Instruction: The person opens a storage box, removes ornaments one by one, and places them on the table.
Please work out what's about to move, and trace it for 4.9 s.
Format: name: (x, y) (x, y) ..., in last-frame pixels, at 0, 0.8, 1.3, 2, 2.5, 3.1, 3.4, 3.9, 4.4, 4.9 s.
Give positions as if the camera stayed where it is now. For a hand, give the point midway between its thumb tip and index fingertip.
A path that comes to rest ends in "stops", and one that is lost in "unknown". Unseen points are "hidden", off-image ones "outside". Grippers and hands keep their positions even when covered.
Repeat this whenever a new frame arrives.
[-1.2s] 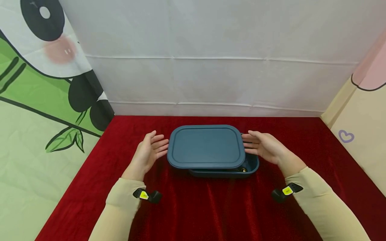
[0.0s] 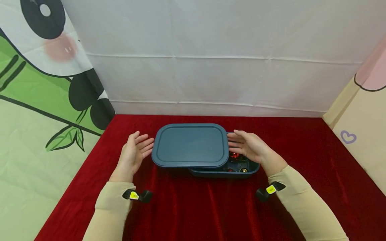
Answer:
blue plastic lid: (191, 145) (178, 147) (173, 148) (168, 149) (163, 149) (158, 149) (155, 149) (149, 150) (142, 152) (141, 156)
left hand: (138, 132) (127, 134) (123, 136) (118, 139) (113, 138) (109, 139) (107, 140) (103, 142) (100, 143) (99, 146)
right hand: (225, 133) (213, 133) (207, 134) (201, 135) (198, 136) (190, 136) (187, 137) (179, 138) (168, 141) (156, 148)

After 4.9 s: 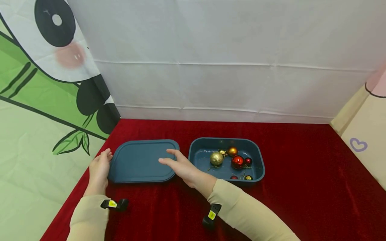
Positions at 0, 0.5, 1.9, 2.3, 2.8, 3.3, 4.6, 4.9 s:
left hand: (104, 150) (106, 152) (118, 146) (127, 142) (140, 142) (157, 142) (198, 146) (206, 148)
right hand: (159, 154) (156, 157) (156, 158) (178, 147) (199, 145) (221, 140) (251, 139) (253, 140)

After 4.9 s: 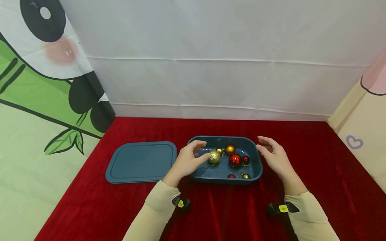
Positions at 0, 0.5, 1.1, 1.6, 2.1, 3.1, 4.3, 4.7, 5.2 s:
blue plastic storage box: (224, 160) (224, 160) (223, 160) (220, 159) (216, 156) stops
large glittery gold ball ornament: (214, 157) (215, 157) (214, 156) (211, 154) (209, 150) (209, 148) (206, 146) (203, 144) (200, 143)
left hand: (203, 148) (210, 151) (209, 153) (206, 151) (203, 147) (203, 146) (200, 143) (197, 142) (194, 141)
right hand: (251, 141) (252, 144) (251, 154) (249, 154) (244, 152) stops

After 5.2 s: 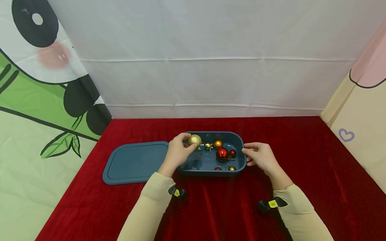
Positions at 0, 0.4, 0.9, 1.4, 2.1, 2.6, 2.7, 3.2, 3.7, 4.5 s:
large glittery gold ball ornament: (195, 141) (191, 138) (185, 133) (178, 128) (173, 123) (173, 125) (172, 127) (167, 131) stops
left hand: (189, 140) (184, 137) (178, 131) (172, 127) (167, 122) (167, 124) (166, 125) (160, 129) (158, 131) (157, 129)

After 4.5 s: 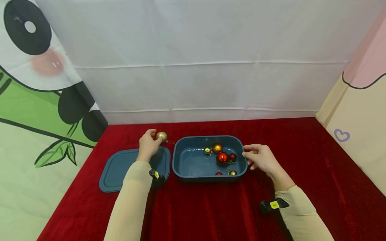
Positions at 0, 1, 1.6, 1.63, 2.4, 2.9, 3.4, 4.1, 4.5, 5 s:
left hand: (154, 133) (164, 131) (176, 132) (177, 133) (192, 139) (202, 143) (210, 148) (217, 153) (219, 155) (219, 156)

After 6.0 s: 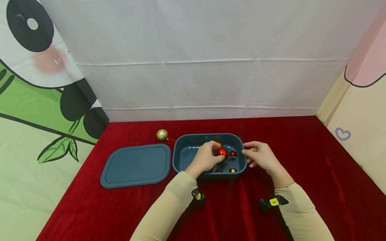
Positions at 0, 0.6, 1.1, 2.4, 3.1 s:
large shiny red ball ornament: (221, 153) (218, 147) (212, 143) (197, 138) (182, 131)
left hand: (217, 151) (212, 146) (206, 141) (190, 136) (176, 130)

